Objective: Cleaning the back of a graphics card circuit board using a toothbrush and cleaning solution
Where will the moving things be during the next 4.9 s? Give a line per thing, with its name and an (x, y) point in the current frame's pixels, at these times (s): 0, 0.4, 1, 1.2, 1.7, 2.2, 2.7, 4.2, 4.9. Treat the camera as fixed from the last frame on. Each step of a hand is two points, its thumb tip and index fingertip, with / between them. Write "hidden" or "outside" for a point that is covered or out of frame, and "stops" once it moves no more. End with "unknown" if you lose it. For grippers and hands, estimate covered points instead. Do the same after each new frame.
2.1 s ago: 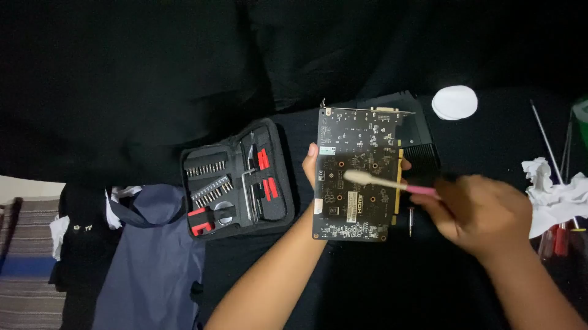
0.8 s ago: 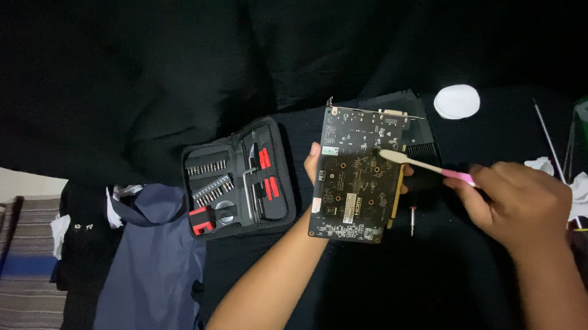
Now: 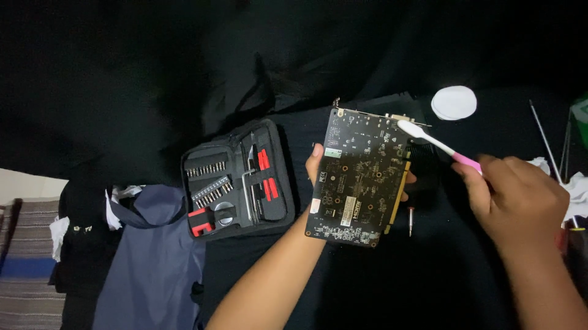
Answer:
graphics card circuit board: (356, 178) (365, 181) (368, 183) (365, 184) (383, 176) stops
pink and white toothbrush: (453, 154) (441, 157) (436, 154) (448, 146) (417, 161) (405, 176) (408, 172) (402, 174) (403, 170)
left hand: (317, 145)/(398, 148) (314, 152)/(394, 141) (316, 165)/(392, 126) (318, 174)/(389, 122) (357, 187)/(378, 107) (365, 197)/(384, 114) (364, 199)/(387, 115) (359, 196)/(381, 113) (355, 197)/(386, 113)
right hand: (457, 161)/(478, 168) (454, 164)/(457, 153) (455, 164)/(449, 164) (464, 167)/(463, 152) (441, 188)/(434, 170) (440, 204)/(436, 187) (437, 197)/(430, 177) (429, 203)/(419, 174) (431, 198)/(422, 175)

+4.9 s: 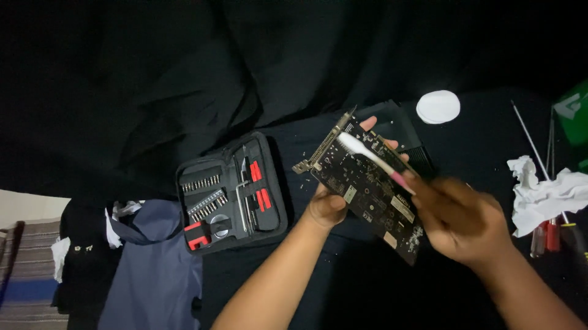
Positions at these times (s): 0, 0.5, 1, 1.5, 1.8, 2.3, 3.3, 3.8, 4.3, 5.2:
graphics card circuit board: (371, 184) (372, 191) (370, 192) (369, 193) (366, 192) (355, 181) (356, 178) (351, 171) stops
pink and white toothbrush: (392, 173) (401, 158) (379, 191) (392, 173) (404, 155) (405, 174) (408, 164) (403, 194) (407, 181) (409, 164)
left hand: (342, 201)/(371, 120) (338, 195)/(375, 122) (338, 197)/(383, 125) (333, 195)/(379, 124) (327, 192)/(373, 133) (315, 183)/(352, 114) (316, 184)/(345, 115) (312, 181)/(336, 115) stops
right hand: (421, 200)/(410, 178) (430, 191)/(417, 168) (418, 242)/(396, 199) (422, 202)/(409, 178) (433, 192)/(421, 164) (432, 197)/(422, 175) (437, 188)/(426, 167) (431, 209)/(425, 194) (433, 195)/(425, 180) (432, 184)/(426, 166)

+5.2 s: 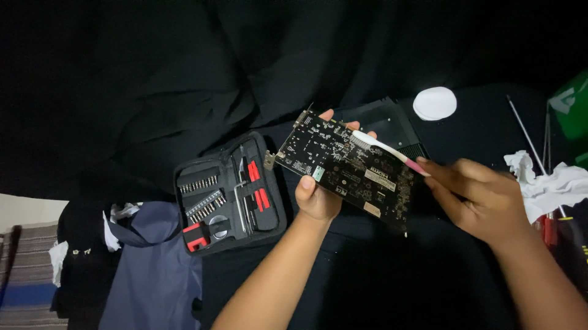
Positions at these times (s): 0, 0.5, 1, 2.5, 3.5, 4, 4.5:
graphics card circuit board: (346, 168) (354, 171) (350, 171) (324, 159) (322, 159) (327, 163) (327, 163)
pink and white toothbrush: (406, 160) (401, 161) (392, 176) (433, 173) (435, 171) (418, 191) (419, 187)
left hand: (310, 179)/(331, 115) (319, 183)/(338, 115) (318, 182)/(337, 116) (281, 165)/(316, 111) (282, 170)/(303, 119) (295, 176)/(311, 117) (296, 176)/(309, 118)
right hand: (430, 180)/(423, 162) (429, 181)/(418, 163) (417, 194)/(407, 177) (455, 194)/(447, 172) (453, 191)/(452, 175) (442, 215)/(440, 196) (439, 204)/(437, 187)

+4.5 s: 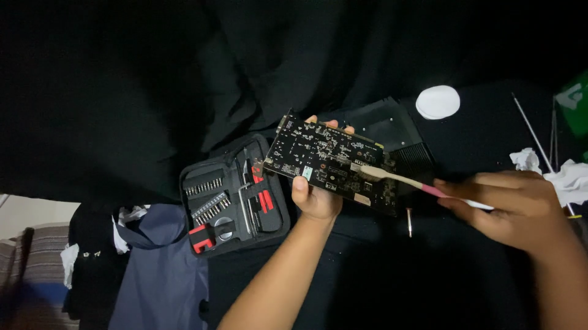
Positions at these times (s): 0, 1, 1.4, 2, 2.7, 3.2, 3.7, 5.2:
graphics card circuit board: (331, 164) (329, 163) (328, 163) (330, 165) (329, 166) (329, 166) (330, 170) (350, 176)
pink and white toothbrush: (424, 187) (419, 188) (417, 180) (411, 188) (408, 182) (410, 176) (394, 197) (394, 198)
left hand: (299, 177)/(312, 119) (296, 176)/(311, 120) (294, 176)/(312, 121) (293, 177)/(314, 121) (292, 177)/(316, 120) (291, 177)/(319, 121) (283, 168)/(346, 114) (309, 149)/(400, 153)
right hand: (444, 204)/(442, 186) (435, 200)/(434, 186) (432, 196)/(432, 181) (428, 198)/(426, 189) (426, 195)/(427, 182) (429, 193)/(423, 176) (414, 216)/(413, 209) (419, 212)/(408, 196)

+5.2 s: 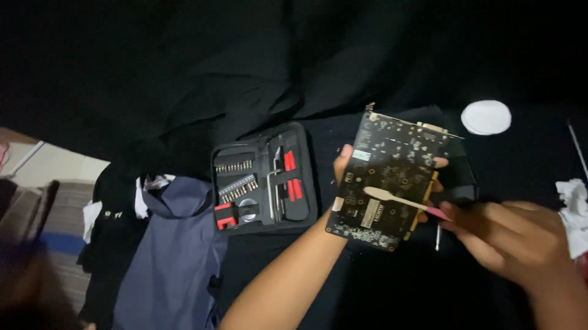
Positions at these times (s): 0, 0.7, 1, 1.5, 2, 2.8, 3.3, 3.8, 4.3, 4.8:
graphics card circuit board: (386, 180) (383, 181) (379, 176) (375, 167) (369, 203) (358, 237) (356, 232) (347, 222) (381, 174) (398, 176)
pink and white toothbrush: (426, 208) (427, 203) (441, 190) (467, 149) (449, 156) (455, 173) (449, 169) (458, 178) (507, 160) (441, 171)
left hand: (348, 146)/(443, 163) (346, 147)/(441, 163) (344, 138)/(436, 151) (342, 124)/(423, 140) (313, 176)/(370, 177) (303, 206)/(363, 217) (308, 207)/(362, 210) (307, 202)/(339, 197) (376, 167)/(367, 147) (403, 178)/(394, 157)
right hand: (450, 228)/(444, 209) (446, 220)/(446, 209) (459, 204)/(461, 196) (474, 166)/(477, 167) (456, 177)/(468, 176) (466, 197)/(469, 193) (464, 196)/(463, 186) (467, 201)/(463, 191) (498, 170)/(479, 162) (434, 185)/(436, 182)

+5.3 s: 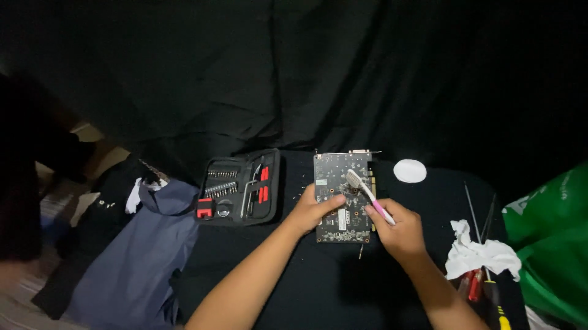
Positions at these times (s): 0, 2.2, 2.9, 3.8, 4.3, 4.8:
graphics card circuit board: (343, 197) (347, 189) (356, 187) (364, 181) stops
pink and white toothbrush: (372, 200) (388, 184) (402, 182) (408, 180) stops
right hand: (369, 209)/(369, 211) (373, 199)/(378, 196) (384, 196)/(386, 192) (390, 194)/(395, 187) stops

